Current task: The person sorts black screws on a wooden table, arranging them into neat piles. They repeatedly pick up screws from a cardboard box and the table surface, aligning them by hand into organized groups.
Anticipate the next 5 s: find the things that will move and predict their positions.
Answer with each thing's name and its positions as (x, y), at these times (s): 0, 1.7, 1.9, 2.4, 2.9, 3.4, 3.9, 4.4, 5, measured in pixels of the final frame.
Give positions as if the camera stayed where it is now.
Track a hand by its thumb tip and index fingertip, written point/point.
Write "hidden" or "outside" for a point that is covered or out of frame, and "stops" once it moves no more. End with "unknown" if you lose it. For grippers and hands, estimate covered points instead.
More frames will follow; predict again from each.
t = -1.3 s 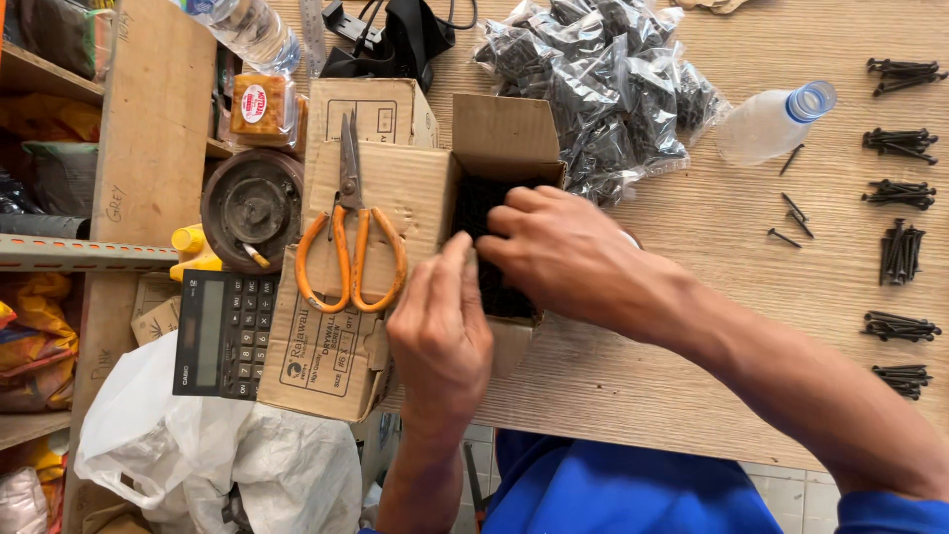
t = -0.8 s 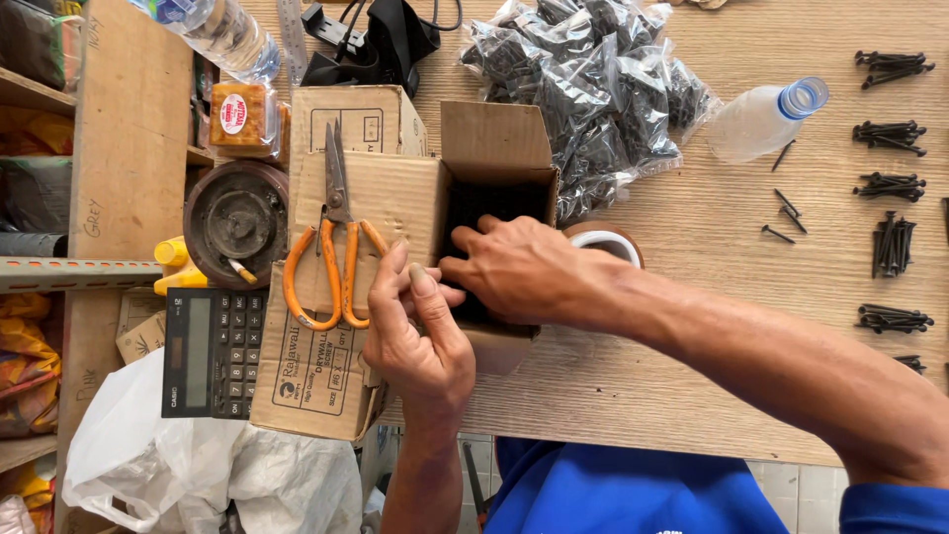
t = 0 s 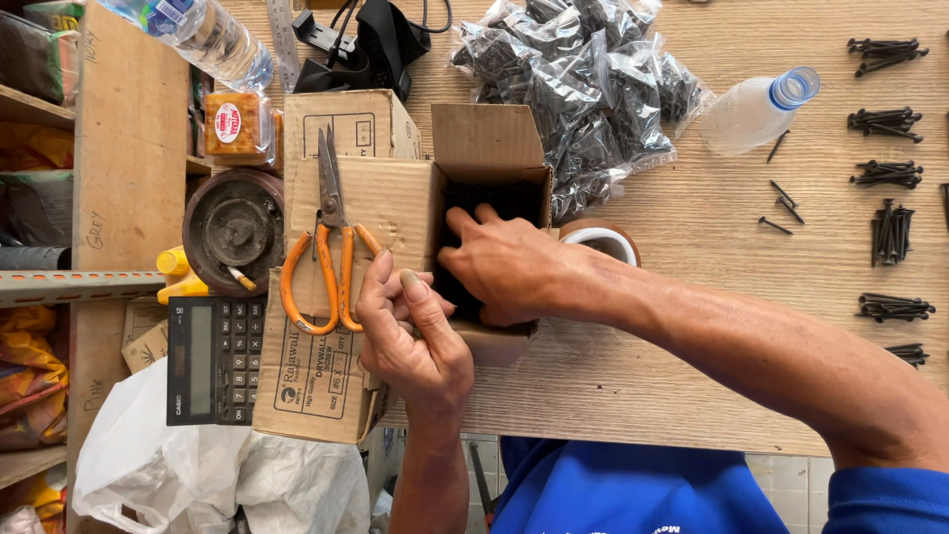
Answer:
left hand: (409, 280)/(386, 256) (422, 263)/(418, 237) (449, 279)/(446, 234) (380, 266)/(342, 274) unknown
right hand: (488, 309)/(463, 267) (459, 268)/(459, 277) (497, 276)/(475, 260) (333, 177)/(334, 180) (302, 131)/(308, 127) (404, 222)/(411, 233) (434, 242)/(447, 242) (450, 256)/(445, 252) (444, 270)/(461, 279)

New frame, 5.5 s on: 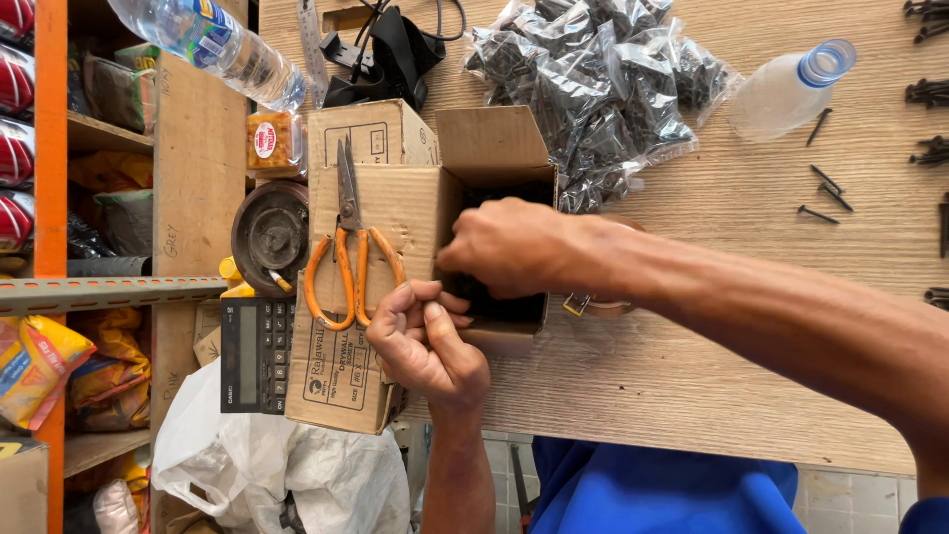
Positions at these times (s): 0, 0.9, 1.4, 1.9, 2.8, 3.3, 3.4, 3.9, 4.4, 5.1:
small bundle of black screws: hidden hidden hidden hidden hidden hidden hidden (806, 329) (802, 339) (816, 348)
left hand: (427, 303)/(408, 289) (759, 296)/(733, 226) (727, 301)/(705, 245) (737, 314)/(719, 258) (717, 307)/(704, 262) (717, 328)/(745, 302) (714, 325)/(731, 304) (750, 336)/(748, 306) (765, 350)/(803, 322) (806, 361)/(817, 347)
right hand: (484, 270)/(471, 273) (702, 254)/(707, 212) (701, 276)/(700, 220) (743, 260)/(748, 210) (758, 272)/(751, 269) (782, 311)/(771, 303) (791, 320)/(785, 314) (800, 334)/(802, 305) (813, 350)/(804, 320) (803, 268)/(798, 254)

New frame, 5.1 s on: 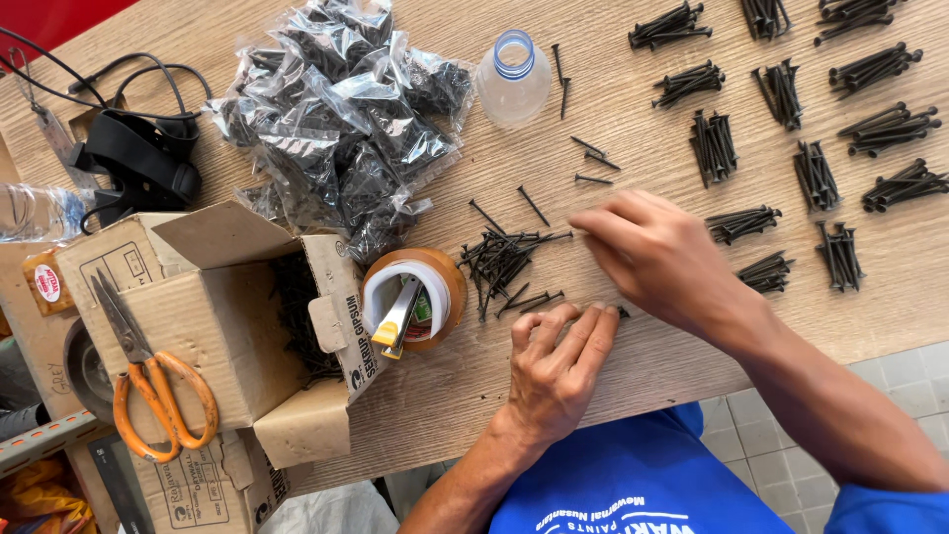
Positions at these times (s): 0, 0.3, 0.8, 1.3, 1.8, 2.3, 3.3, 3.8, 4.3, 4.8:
small bundle of black screws: (608, 313) (597, 321) (588, 334) (568, 346) (570, 351) (577, 349) (592, 346) (585, 334) (658, 362) (928, 296)
left hand: (601, 330)/(610, 311) (577, 336)/(592, 314) (579, 342)/(568, 308) (554, 353)/(569, 336) (538, 357)/(556, 347) (531, 361)/(555, 347) (560, 349)/(576, 341) (565, 347)/(573, 336) (645, 372)/(662, 355) outside/(936, 289)
right hand: (585, 236)/(575, 225) (543, 192)/(554, 193) (603, 314)/(588, 305) (563, 301)/(537, 294) (576, 297)/(575, 283) (513, 287)/(529, 289) (579, 304)/(581, 285) (597, 353)/(582, 310) (691, 370)/(661, 346) (945, 293)/(919, 277)

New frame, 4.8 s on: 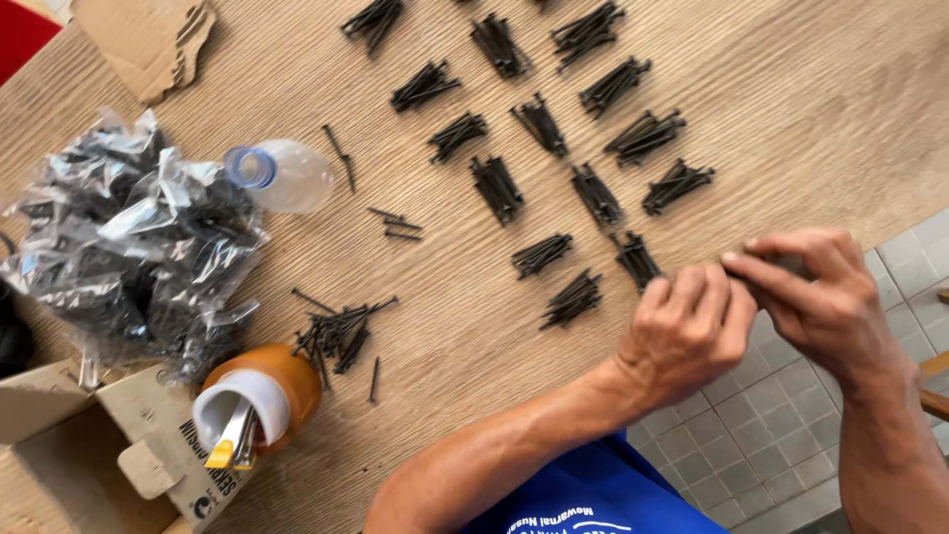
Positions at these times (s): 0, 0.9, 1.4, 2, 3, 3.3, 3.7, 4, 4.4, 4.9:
small bundle of black screws: (749, 268) (713, 229) (720, 235) stops
small bundle of black screws: hidden hidden hidden hidden (417, 404) (411, 421) (407, 418) (428, 425) (422, 426) (417, 424)
left hand: (731, 287)/(724, 278) (729, 268)/(707, 239) (391, 389)/(369, 378) (395, 402)/(377, 379) (386, 426)/(398, 414) (380, 430)/(396, 418) (381, 432)/(398, 421) (412, 436)/(417, 417) (402, 429)/(411, 421) (398, 438)/(414, 428)
right hand: (755, 266)/(728, 257) (748, 236)/(740, 198) (487, 363)/(465, 344) (423, 371)/(403, 361) (447, 381)/(443, 373) (457, 388)/(458, 367) (445, 390)/(447, 384) (441, 418)/(436, 403) (425, 387)/(432, 380) (404, 389)/(400, 372)

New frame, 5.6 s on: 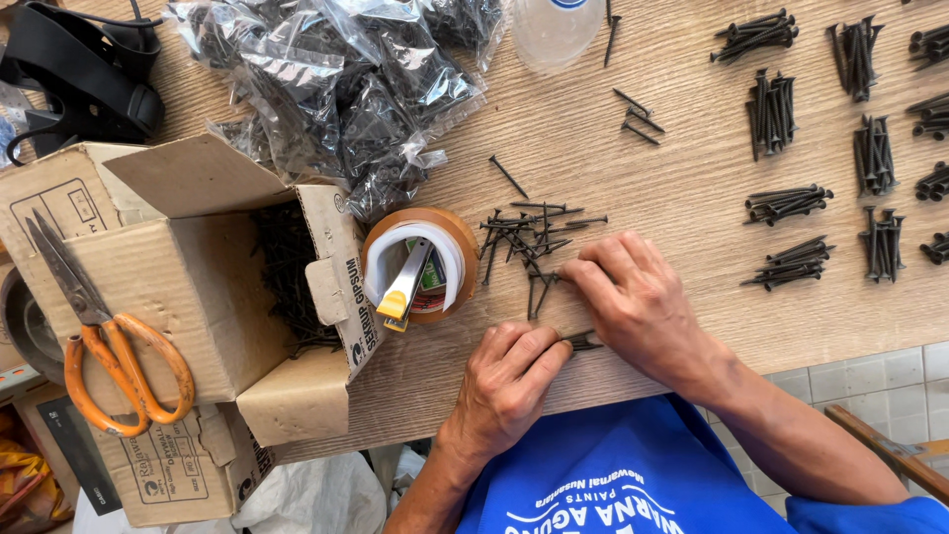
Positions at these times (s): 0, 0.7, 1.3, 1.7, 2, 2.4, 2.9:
left hand: (551, 348)/(568, 346) (560, 300)/(550, 294) (589, 353)/(559, 309) (588, 372)/(568, 334) (587, 370)/(572, 339) (591, 366)/(580, 342) (583, 383)/(562, 338)
right hand: (586, 270)/(567, 270) (606, 281)/(610, 274) (593, 276)/(583, 270) (591, 285)/(593, 284) (580, 281)/(574, 289) (609, 292)/(622, 289) (628, 288)/(638, 288)

